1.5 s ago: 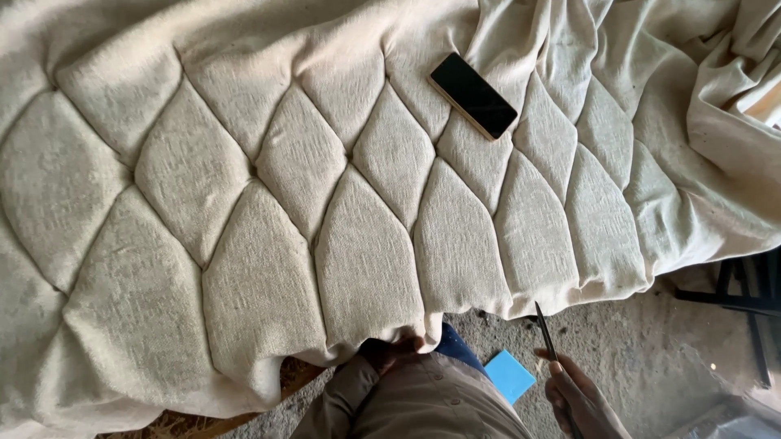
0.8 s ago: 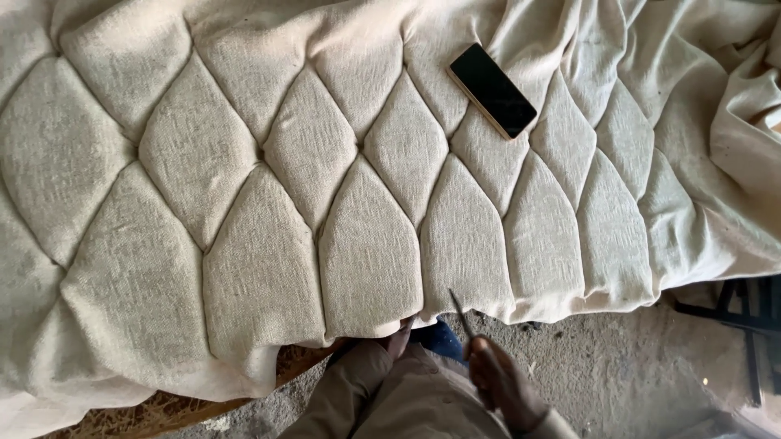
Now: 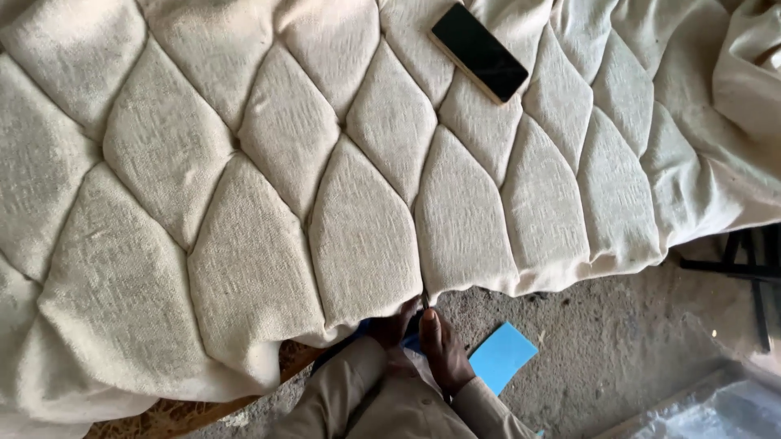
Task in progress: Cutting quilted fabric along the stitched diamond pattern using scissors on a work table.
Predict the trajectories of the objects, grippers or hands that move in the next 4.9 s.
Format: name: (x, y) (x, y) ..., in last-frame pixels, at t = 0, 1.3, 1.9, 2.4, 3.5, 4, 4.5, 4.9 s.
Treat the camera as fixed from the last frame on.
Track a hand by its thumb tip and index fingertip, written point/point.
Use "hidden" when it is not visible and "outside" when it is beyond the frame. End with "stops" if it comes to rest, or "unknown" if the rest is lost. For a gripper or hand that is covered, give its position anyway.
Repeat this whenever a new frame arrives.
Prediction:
black-handled scissors: (432, 332) (347, 318) (366, 330) (393, 319) (387, 304) (408, 277) (385, 280) (393, 267)
cream quilted fabric: (317, 171) (292, 132) stops
left hand: (416, 297)/(418, 287) (285, 311)/(281, 283) (298, 248)/(289, 218) (298, 253)/(300, 226) (307, 257)/(306, 227) (180, 266)/(191, 246) (182, 268)/(195, 250) (190, 267)/(195, 249)
right hand: (428, 316)/(429, 340) (331, 282)/(321, 310) (360, 313)/(349, 341) (394, 298)/(374, 323) (390, 288)/(370, 312) (411, 264)/(393, 289) (388, 267)/(371, 294) (398, 255)/(387, 289)

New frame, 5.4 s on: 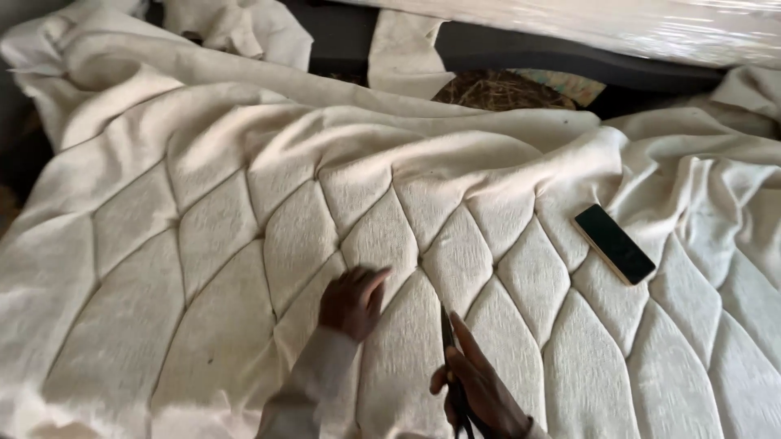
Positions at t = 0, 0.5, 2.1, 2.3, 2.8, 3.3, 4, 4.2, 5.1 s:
black-handled scissors: (451, 368) (419, 342) (457, 420) (463, 410) outside outside (476, 395) (473, 407) (479, 437)
left hand: (382, 284)/(390, 269) (412, 259)/(428, 243) (428, 236)/(440, 197) (425, 244)/(440, 196) (425, 238)/(441, 195) (424, 245)/(435, 192) (424, 253)/(440, 193) (425, 248)/(440, 194) (428, 245)/(443, 200)
right hand: (451, 347)/(455, 310) (409, 300)/(424, 277) (456, 422)/(459, 382) (464, 407)/(459, 369) outside/(472, 410) outside/(484, 415) (476, 385)/(470, 350) (474, 400)/(471, 365) outside/(481, 428)

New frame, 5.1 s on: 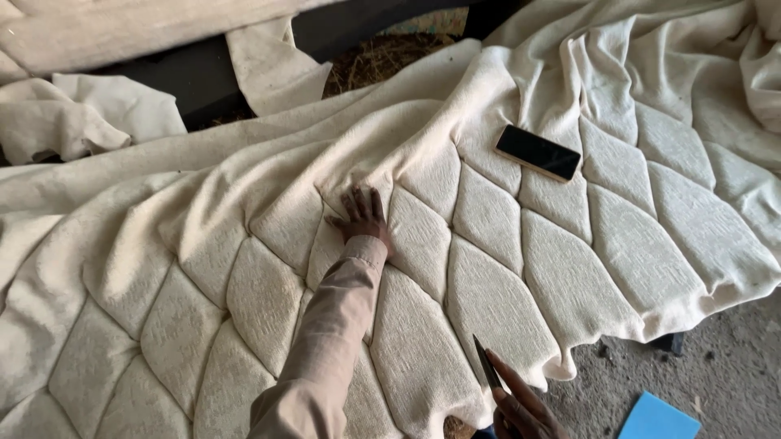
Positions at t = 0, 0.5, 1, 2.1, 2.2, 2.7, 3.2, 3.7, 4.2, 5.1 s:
black-handled scissors: (498, 389) (499, 390) (442, 408) (416, 380) (414, 378) (379, 356) (396, 352) (435, 408) (390, 409) (336, 378)
left hand: (384, 237)/(375, 191) (389, 239)/(376, 189) (383, 225)/(378, 187) (294, 328)/(273, 297) (291, 372)/(268, 339) (297, 398)/(283, 364) (323, 301)/(326, 276) (324, 298)/(326, 267) (264, 313)/(259, 279) (300, 287)/(306, 263)
right hand: (496, 410)/(495, 382) (500, 388)/(488, 356) (441, 418)/(423, 384) unknown

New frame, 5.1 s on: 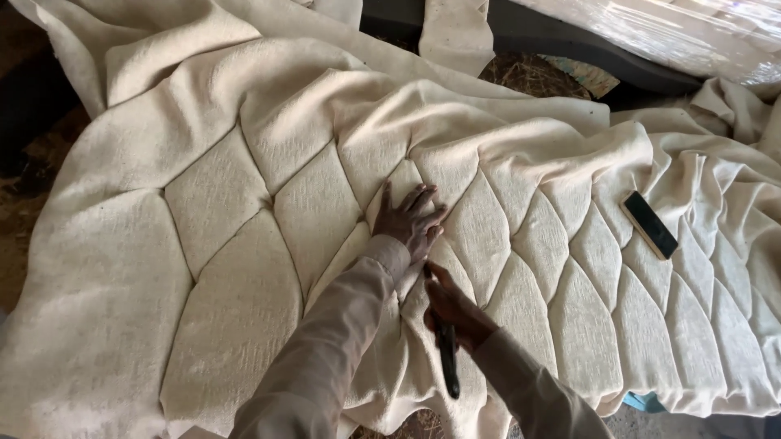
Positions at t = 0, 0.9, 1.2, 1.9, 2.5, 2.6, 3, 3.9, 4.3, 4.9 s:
black-handled scissors: (441, 323) (549, 404) (519, 324) (492, 225) (485, 174) (485, 173) (509, 287) (500, 429) outside outside
left hand: (441, 227)/(445, 209) (476, 379)/(459, 390) (457, 357)/(474, 396) (443, 333)/(425, 295) (436, 346)/(418, 306) (435, 344)/(418, 306) (428, 400)/(411, 359) outside/(402, 427) (400, 426)/(420, 424) (398, 408)/(400, 400)
right hand: (427, 282)/(428, 265) (530, 383)/(482, 357) (534, 322)/(468, 323) (504, 182)/(486, 192) (498, 141)/(483, 150) (497, 139)/(482, 150) (501, 273)/(493, 267) (500, 422)/(483, 416) outside outside

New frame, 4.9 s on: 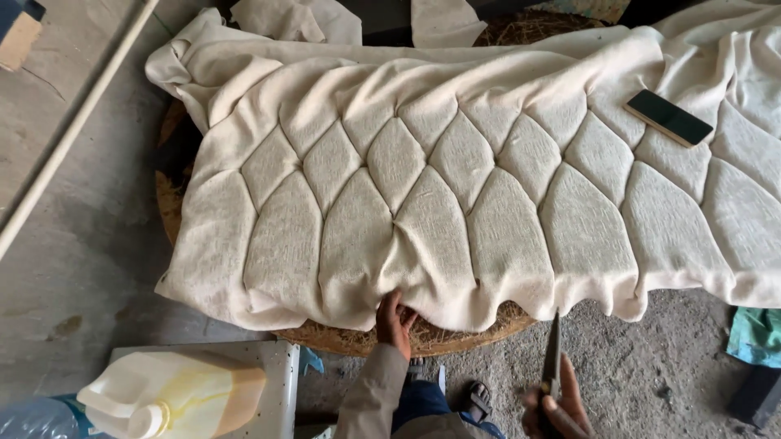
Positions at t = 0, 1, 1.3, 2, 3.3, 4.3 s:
black-handled scissors: (553, 372) (419, 351) (417, 349) (401, 299) (403, 278) (399, 355)
left hand: (396, 290)/(403, 291) (383, 263)/(389, 240) (386, 283)/(401, 254) (392, 318)/(401, 296) (386, 275)/(405, 286) (380, 307)/(386, 310)
right hand: (545, 400)/(550, 354) (414, 350)/(419, 327) (410, 352)/(419, 328) (386, 265)/(403, 244) (390, 244)/(398, 224) (385, 338)/(388, 325)

